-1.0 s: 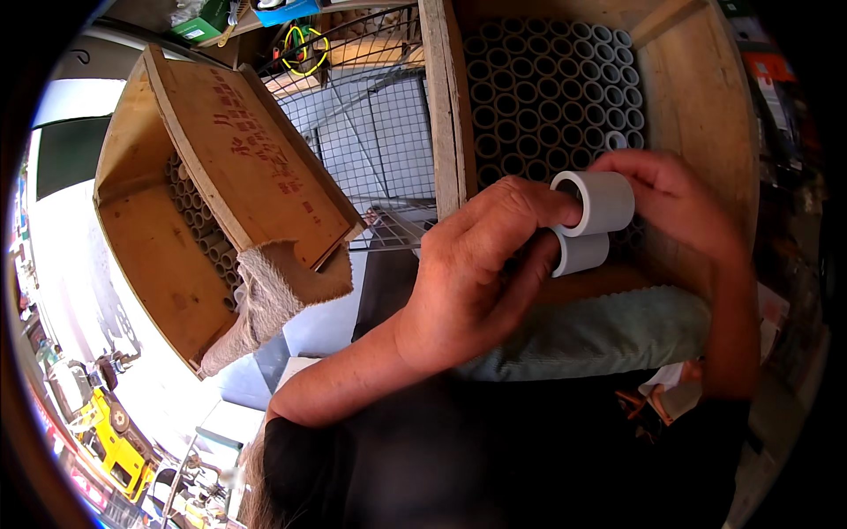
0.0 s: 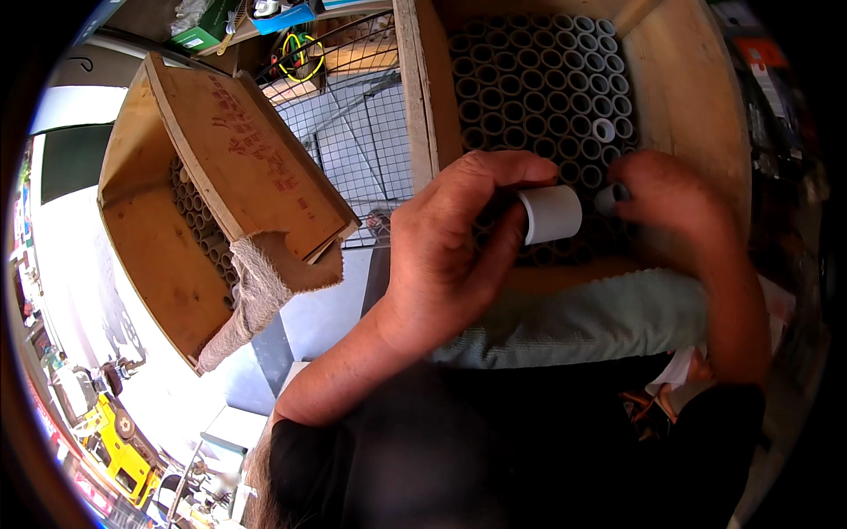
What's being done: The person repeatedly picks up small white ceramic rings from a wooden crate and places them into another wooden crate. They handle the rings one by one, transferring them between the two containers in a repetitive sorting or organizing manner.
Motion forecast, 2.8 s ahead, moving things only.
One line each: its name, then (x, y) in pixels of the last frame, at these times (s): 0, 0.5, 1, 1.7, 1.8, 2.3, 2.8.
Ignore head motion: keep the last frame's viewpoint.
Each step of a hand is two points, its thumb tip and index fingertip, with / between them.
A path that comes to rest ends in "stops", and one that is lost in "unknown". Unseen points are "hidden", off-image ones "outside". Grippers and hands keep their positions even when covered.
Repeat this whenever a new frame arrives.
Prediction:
small white ceramic ring: (551, 214) (555, 218) (556, 218) (558, 213) (564, 199) (599, 196) hidden
right hand: (622, 204)/(619, 182) (600, 224)/(597, 222) (603, 220)/(599, 222) (581, 213)/(536, 173) (593, 206)/(552, 170) (610, 201)/(612, 184) (608, 201)/(610, 197)

